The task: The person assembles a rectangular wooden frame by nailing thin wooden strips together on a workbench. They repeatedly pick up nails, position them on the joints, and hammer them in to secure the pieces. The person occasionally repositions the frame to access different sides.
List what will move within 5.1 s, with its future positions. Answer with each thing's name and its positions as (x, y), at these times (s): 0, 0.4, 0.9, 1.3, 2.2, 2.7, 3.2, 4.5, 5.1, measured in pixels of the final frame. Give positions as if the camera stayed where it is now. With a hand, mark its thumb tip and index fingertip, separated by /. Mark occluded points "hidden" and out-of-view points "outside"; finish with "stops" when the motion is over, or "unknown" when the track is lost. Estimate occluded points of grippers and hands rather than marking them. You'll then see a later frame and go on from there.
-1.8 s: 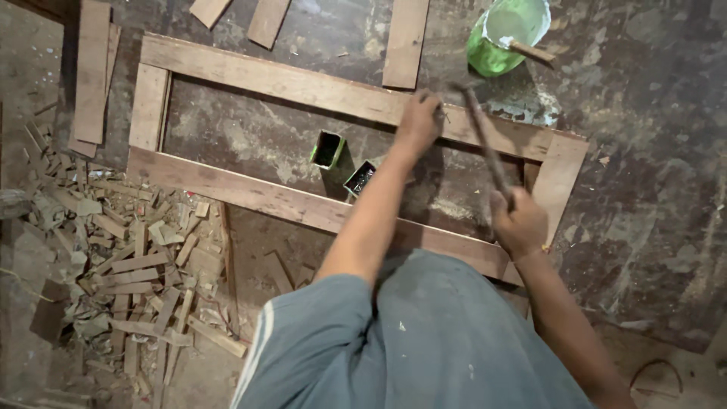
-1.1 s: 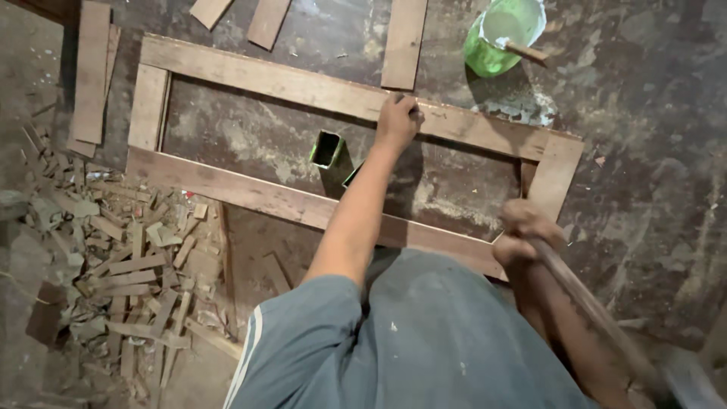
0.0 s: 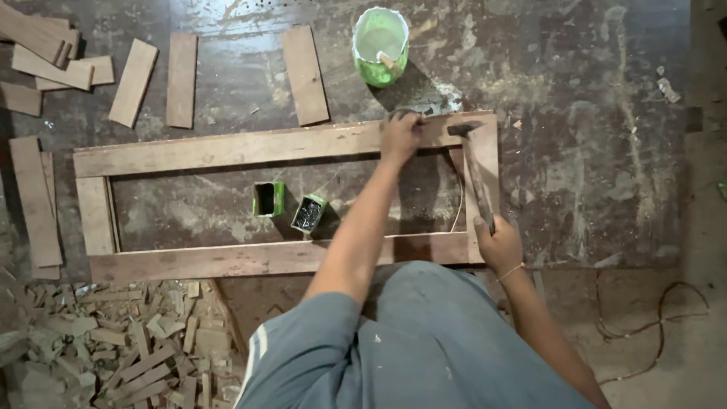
wooden-handled hammer: (475, 176) (455, 161) (429, 171) (457, 165) (451, 167) (452, 169) (495, 187) (571, 239) (492, 181)
left hand: (419, 127)/(420, 121) (412, 129)/(419, 126) (395, 143)/(399, 137) (408, 133)/(407, 111) (284, 233)/(286, 225) (289, 225)/(288, 219) (393, 168)/(393, 165) (430, 138)/(434, 127) (452, 132)/(453, 128)
right hand: (477, 219)/(487, 225) (469, 204)/(479, 209) (448, 214)/(459, 218) (470, 204)/(479, 203) (457, 209)/(470, 216) (457, 215)/(468, 215) (487, 236)/(493, 244) (510, 231)/(515, 242) (490, 228)/(500, 234)

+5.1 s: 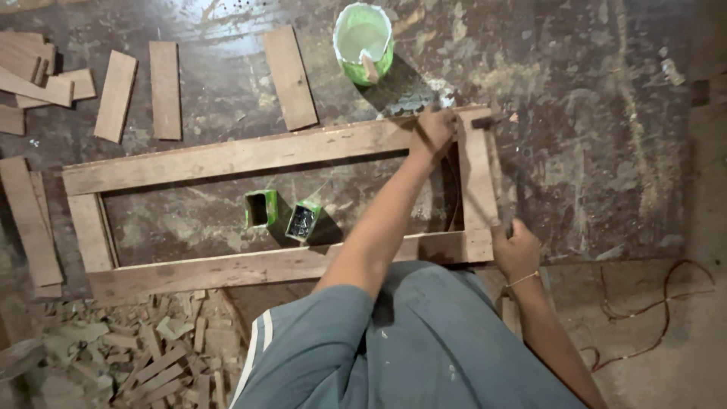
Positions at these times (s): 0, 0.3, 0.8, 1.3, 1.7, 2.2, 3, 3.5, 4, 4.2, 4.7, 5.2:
wooden-handled hammer: (495, 173) (485, 175) (470, 175) (467, 180) (576, 224) (617, 307) (507, 184) (441, 180) (433, 164) (446, 170) (468, 147) (432, 163)
small green box of shiny nails: (302, 222) (302, 222) (302, 222) (302, 222) (302, 222) (302, 222) (302, 222) (302, 222) (302, 222) (302, 222) (302, 222) (297, 238)
left hand: (451, 122)/(453, 118) (451, 124)/(451, 113) (441, 130)/(447, 123) (440, 137)/(450, 124) (429, 132)/(436, 124) (434, 122)/(427, 109) (438, 151)/(435, 139) (381, 151)/(380, 145) (393, 140)/(394, 133) (393, 140)/(392, 130) (383, 151)/(372, 129) (288, 237)/(288, 233)
right hand: (494, 221)/(505, 226) (485, 221)/(497, 229) (480, 219)/(491, 223) (475, 224)/(489, 229) (511, 231)/(516, 234) (514, 237)/(514, 228) (495, 236)/(508, 246) (454, 221)/(471, 227) (446, 205)/(461, 211) (456, 200)/(468, 196) (462, 200)/(472, 202) (445, 208)/(457, 213)

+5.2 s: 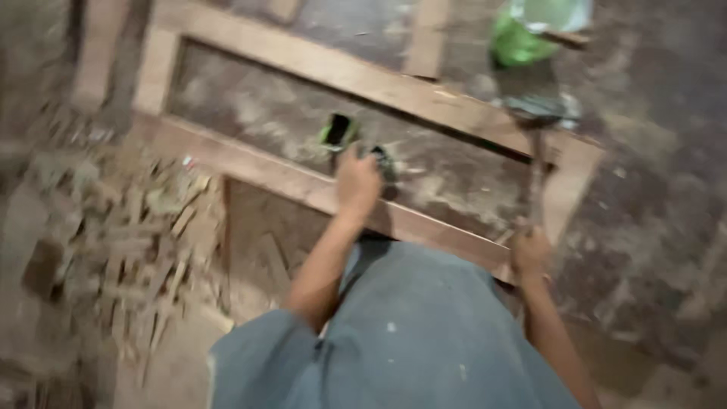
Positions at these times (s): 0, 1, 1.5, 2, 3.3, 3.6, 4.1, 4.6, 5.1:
wooden-handled hammer: (536, 170) hidden hidden (656, 212) (702, 249) (602, 208) (598, 226) (576, 229) (545, 169)
small green box of shiny nails: (381, 166) (358, 121) (325, 97) (340, 136) stops
left hand: (377, 161)/(377, 157) (331, 131)/(331, 129) (305, 99)/(307, 92) (379, 115)/(377, 115) (572, 148)/(579, 140) (557, 126)/(571, 115) (565, 116)/(567, 105) (527, 146)/(523, 143) (513, 130)/(511, 126)
right hand: (521, 219)/(525, 229) (497, 223)/(490, 241) (568, 254)/(559, 274) (605, 252)/(599, 262) (633, 270)/(633, 267) (590, 251)/(591, 255) (574, 248)/(579, 256) (561, 273)/(569, 287) (548, 225)/(561, 233)

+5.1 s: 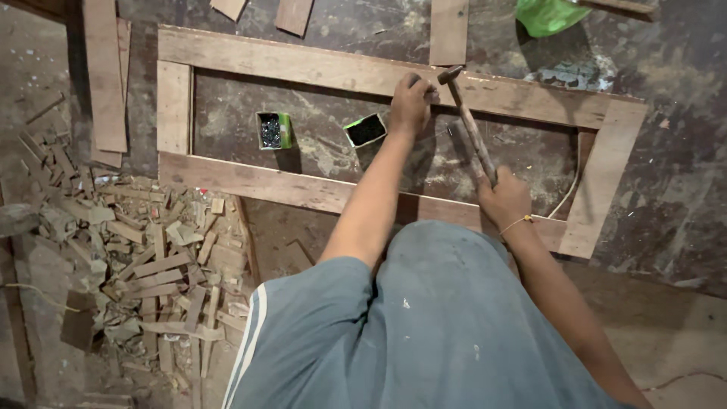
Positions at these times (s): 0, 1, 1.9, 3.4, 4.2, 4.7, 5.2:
wooden-handled hammer: (470, 125) (652, 265) (451, 133) (417, 88) (493, 138) (508, 155) (485, 151)
left hand: (433, 92)/(430, 89) (418, 85)/(415, 63) (342, 105)/(343, 99) (354, 63)/(348, 39) (389, 73)/(391, 63) (454, 126)/(453, 124) (313, 108)/(315, 99)
right hand: (482, 177)/(496, 183) (547, 180)/(549, 172) (456, 182)/(463, 196) (426, 134)/(439, 132) (476, 184)/(492, 195) (482, 202)/(482, 217) (467, 199)/(479, 211)

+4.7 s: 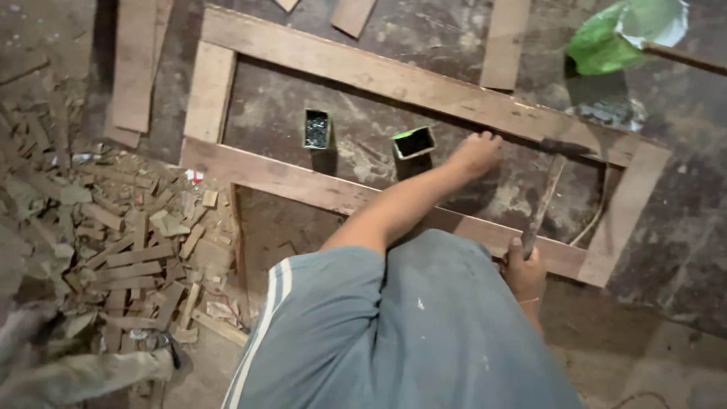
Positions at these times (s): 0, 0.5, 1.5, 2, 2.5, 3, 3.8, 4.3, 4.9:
wooden-handled hammer: (545, 198) (523, 190) (497, 153) (453, 118) (406, 94) (421, 91) (444, 87) (370, 90) (463, 46)
small green box with dark interior: (413, 142) (413, 142) (501, 180) (516, 174) stops
left hand: (489, 159)/(487, 157) (370, 124)/(373, 116) (303, 96)/(300, 95) (364, 57)/(362, 51) (364, 56)/(365, 50) (344, 32)/(349, 19) (336, 25)/(336, 22) (309, 52)/(301, 46) (294, 51)/(288, 22)
right hand: (515, 238)/(511, 252) (500, 234)/(508, 246) (505, 194)/(521, 169) (455, 169)/(467, 170) (422, 137)/(436, 140) (430, 140)/(443, 142) (438, 146)/(453, 152) (394, 133)/(413, 139) (394, 84)/(405, 80)

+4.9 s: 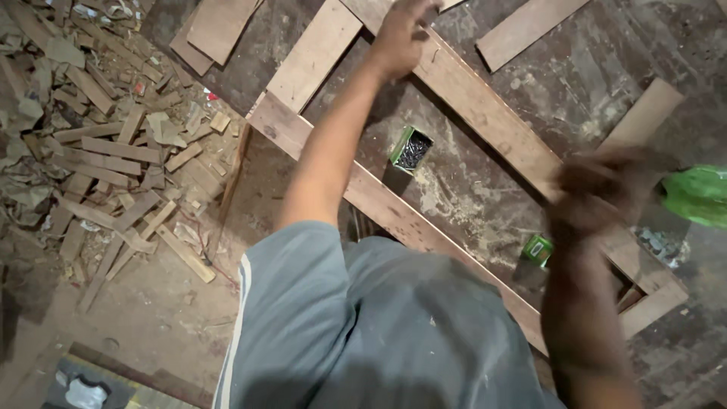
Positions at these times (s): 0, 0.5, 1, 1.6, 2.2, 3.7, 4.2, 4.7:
wooden-handled hammer: (636, 176) (525, 144) (457, 124) (537, 181) (534, 174) (528, 30) (591, 25) (466, 93)
left hand: (420, 42)/(435, 9) (405, 39)/outside (406, 38)/(429, 1) (408, 152)/(409, 151) (379, 95)/(379, 93) outside (302, 4)/outside outside
right hand: (538, 162)/(543, 159) (483, 154)/(494, 148) (470, 187)/(476, 185) (511, 224)/(495, 233) (515, 217)/(500, 218) (427, 62)/(434, 50) (487, 51)/(470, 55) (459, 160)/(466, 170)

